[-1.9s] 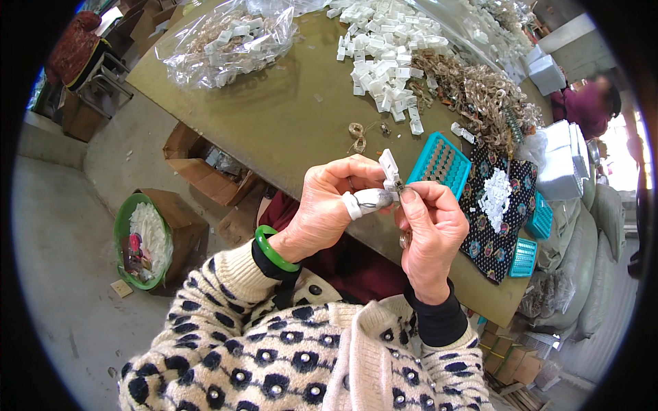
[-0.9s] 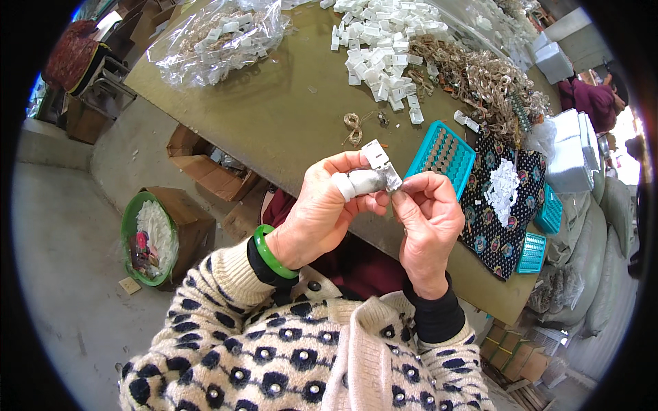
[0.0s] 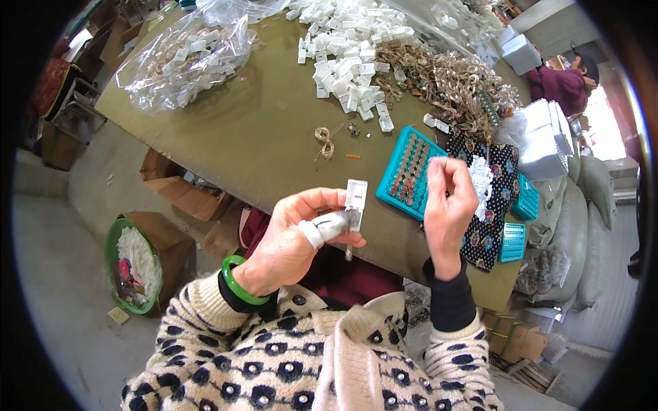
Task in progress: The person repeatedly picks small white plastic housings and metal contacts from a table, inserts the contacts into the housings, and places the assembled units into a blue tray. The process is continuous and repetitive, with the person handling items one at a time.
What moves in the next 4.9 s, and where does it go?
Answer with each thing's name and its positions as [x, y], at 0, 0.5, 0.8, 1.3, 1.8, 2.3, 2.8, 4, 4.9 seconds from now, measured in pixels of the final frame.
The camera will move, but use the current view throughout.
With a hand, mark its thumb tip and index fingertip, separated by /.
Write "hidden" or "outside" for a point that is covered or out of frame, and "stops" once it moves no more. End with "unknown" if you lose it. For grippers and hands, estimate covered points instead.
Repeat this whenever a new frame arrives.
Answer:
white hinged plastic housing: [355, 203] [357, 208] [345, 201] [355, 208] [354, 206] [353, 199] [359, 204] [371, 198] [376, 190]
coiled wire bundle with contact: [349, 252] [355, 244] [359, 240] [365, 233] [363, 245] [357, 241] [356, 243] [361, 246] hidden
left hand: [342, 214]/[351, 201] [359, 216]/[360, 210] [355, 204]/[352, 199] [355, 217]/[358, 212] [356, 213]/[356, 208] [351, 207]/[358, 200] [359, 213]/[362, 203] [365, 213]/[373, 194] [371, 211]/[369, 189]
right hand: [434, 168]/[433, 170] [427, 152]/[431, 152] [426, 151]/[426, 146] [425, 160]/[424, 157] [433, 146]/[434, 145] [411, 156]/[416, 155] [424, 154]/[428, 153] [424, 157]/[423, 154] [380, 204]/[378, 198]

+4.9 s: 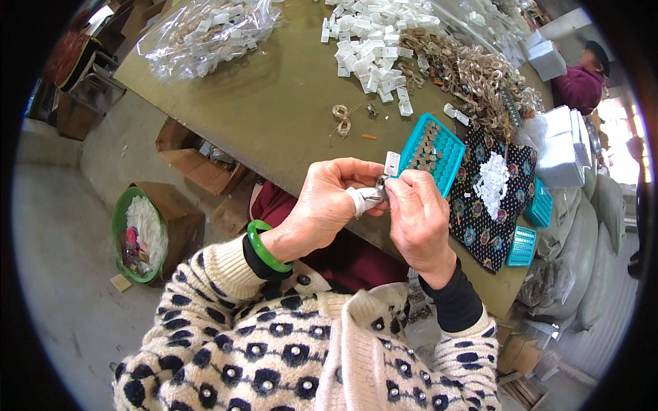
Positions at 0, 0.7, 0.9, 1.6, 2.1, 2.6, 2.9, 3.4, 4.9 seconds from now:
white hinged plastic housing: [390, 172] [376, 173] [377, 174] [401, 169] [394, 174] [384, 179] [384, 179] [383, 185] [369, 192]
coiled wire bundle with contact: hidden [362, 209] [371, 218] hidden hidden hidden hidden hidden [380, 214]
left hand: [382, 192]/[382, 171] [368, 182]/[374, 175] [369, 181]/[378, 174] [383, 180]/[394, 165] [378, 186]/[387, 175] [368, 195]/[374, 185] [362, 191]/[372, 179] [361, 189]/[372, 177] [353, 187]/[367, 174]
right hand: [393, 187]/[391, 179] [428, 172]/[428, 155] [442, 156]/[444, 146] [412, 180]/[419, 173] [397, 190]/[401, 184] [384, 184]/[395, 148] [395, 171]/[396, 150] [393, 179]/[401, 176] [468, 192]/[472, 187]

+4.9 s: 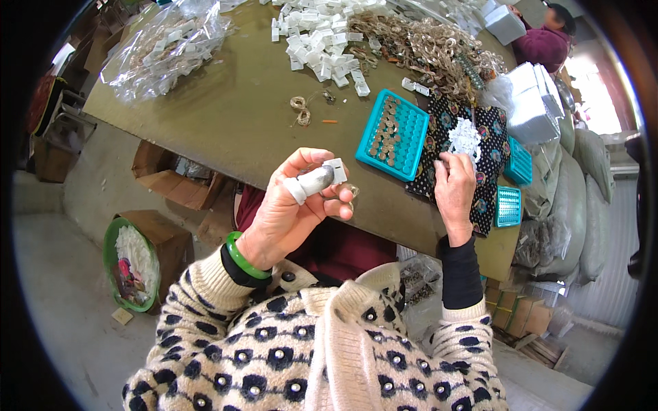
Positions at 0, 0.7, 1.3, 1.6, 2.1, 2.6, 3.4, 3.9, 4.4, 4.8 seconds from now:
white hinged plastic housing: [335, 172] [348, 180] [350, 180] [353, 184] [355, 184] [306, 164] hidden hidden hidden hidden
coiled wire bundle with contact: [350, 192] [334, 217] [334, 217] [331, 212] [326, 204] [321, 196] hidden hidden hidden hidden
coiled wire bundle with contact: [300, 110] [300, 110] [300, 110] [300, 110] [300, 110] [300, 110] [348, 125] [343, 172] [378, 177] [379, 182]
small white plastic tab: hidden [386, 177] [361, 178] [360, 179] hidden hidden hidden hidden hidden hidden
left hand: [317, 170]/[330, 155] [331, 176]/[346, 162] [336, 170]/[348, 164] [344, 175]/[354, 167] [344, 171]/[353, 165] [297, 153]/[307, 144] [294, 127]/[311, 120] [324, 152]/[323, 142] [328, 155]/[333, 152] [321, 155]/[334, 164]
right hand: [441, 160]/[444, 155] [390, 178]/[393, 175] [364, 180]/[366, 172] [365, 180]/[365, 173] [368, 181]/[370, 177] [324, 97]/[324, 94] [344, 128]/[349, 120] [357, 153]/[362, 126] [349, 165]/[353, 157] [349, 172]/[351, 169]

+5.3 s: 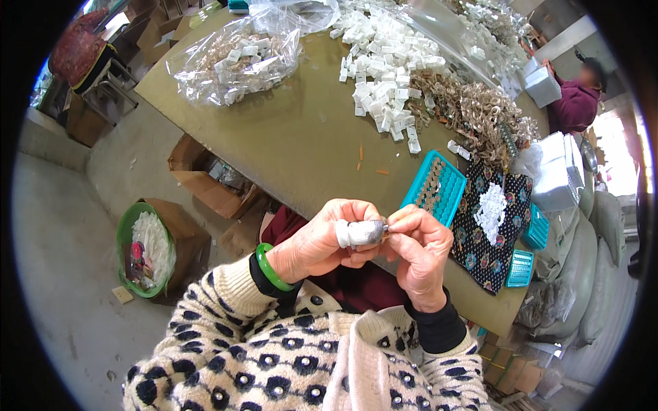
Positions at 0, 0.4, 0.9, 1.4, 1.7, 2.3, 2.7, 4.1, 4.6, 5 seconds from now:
coiled wire bundle with contact: [393, 232] [389, 247] [413, 276] [413, 271] [410, 273] [419, 271] [402, 259] [420, 244] [412, 244] [389, 247]
white hinged plastic housing: [413, 140] [413, 140] [413, 146] [413, 151] [413, 155] [406, 168] [391, 201] [396, 193] [390, 196] [376, 189]
left hand: [372, 223]/[372, 234] [364, 218]/[371, 225] [408, 141]/[410, 137] [407, 149]/[412, 137] [402, 162]/[404, 144] [412, 176]/[410, 170] [393, 209]/[406, 200] [394, 213]/[390, 198] [383, 205]/[391, 198] [373, 198]/[379, 180]
right hand: [391, 233]/[394, 231] [381, 235]/[387, 226] [422, 238]/[421, 230] [424, 242]/[423, 235] [420, 242]/[419, 238] [434, 224]/[431, 217] [412, 212]/[413, 209] [405, 223]/[409, 214] [402, 219]/[409, 220] [389, 216]/[394, 211]

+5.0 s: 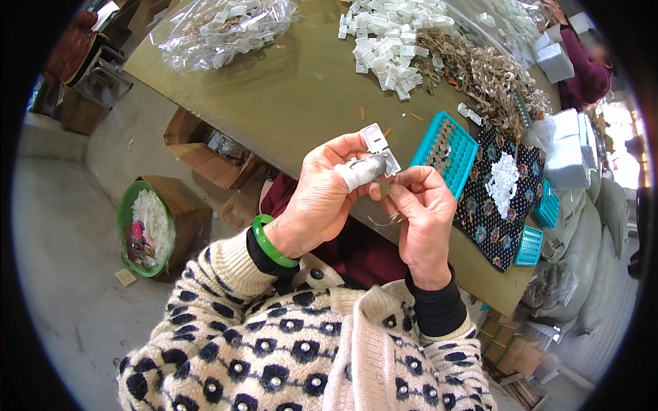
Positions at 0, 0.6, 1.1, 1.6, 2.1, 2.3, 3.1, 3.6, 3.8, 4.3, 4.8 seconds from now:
coiled wire bundle with contact: [395, 216] [385, 230] [403, 214] hidden hidden hidden hidden hidden hidden hidden hidden
white hinged plastic housing: [379, 149] [372, 147] [369, 147] [376, 155] [377, 157] [375, 156] [375, 162] stops
left hand: [376, 160]/[383, 140] [372, 166]/[367, 131] [368, 162]/[362, 131] [377, 167]/[372, 139] [376, 166]/[373, 142] [374, 165]/[371, 145] [373, 169]/[372, 151] [372, 169]/[368, 152] stops
right hand: [394, 181]/[401, 176] [380, 194]/[385, 194] [381, 204]/[387, 199] [379, 210]/[385, 201] [377, 223]/[379, 210] [376, 223]/[379, 210] [376, 228]/[378, 213] [364, 232]/[365, 216] stops

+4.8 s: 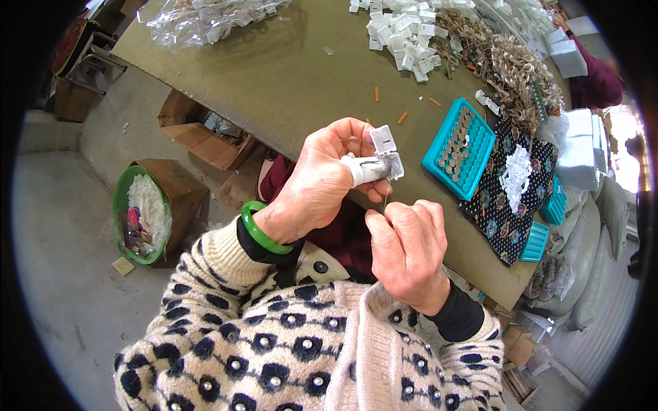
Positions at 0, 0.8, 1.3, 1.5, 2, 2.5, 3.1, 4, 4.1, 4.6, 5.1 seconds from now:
coiled wire bundle with contact: hidden [391, 239] [391, 239] [392, 239] [394, 222] [379, 220] [386, 215] [330, 139] [323, 131] [374, 226] hidden
white hinged plastic housing: [387, 151] [395, 159] [395, 162] [396, 163] [395, 163] [392, 156] [392, 155] [389, 155] [391, 158] [386, 159] [382, 148]
left hand: [383, 158]/[381, 141] [390, 170]/[385, 150] [390, 172]/[385, 152] [391, 172]/[386, 152] [388, 171]/[385, 155] [381, 159]/[383, 150] [388, 166]/[378, 148] [386, 167]/[370, 140] [389, 171]/[368, 144] [380, 173]/[379, 155] [378, 163]/[386, 141]
right hand: [376, 227]/[377, 210] [399, 208]/[389, 207] [397, 209]/[390, 208] [397, 208]/[393, 210] [407, 198]/[406, 200] [400, 193]/[402, 195] [403, 190]/[408, 194] [396, 193]/[404, 190] [400, 192]/[405, 192] [401, 192]/[406, 198] [398, 186]/[401, 184]

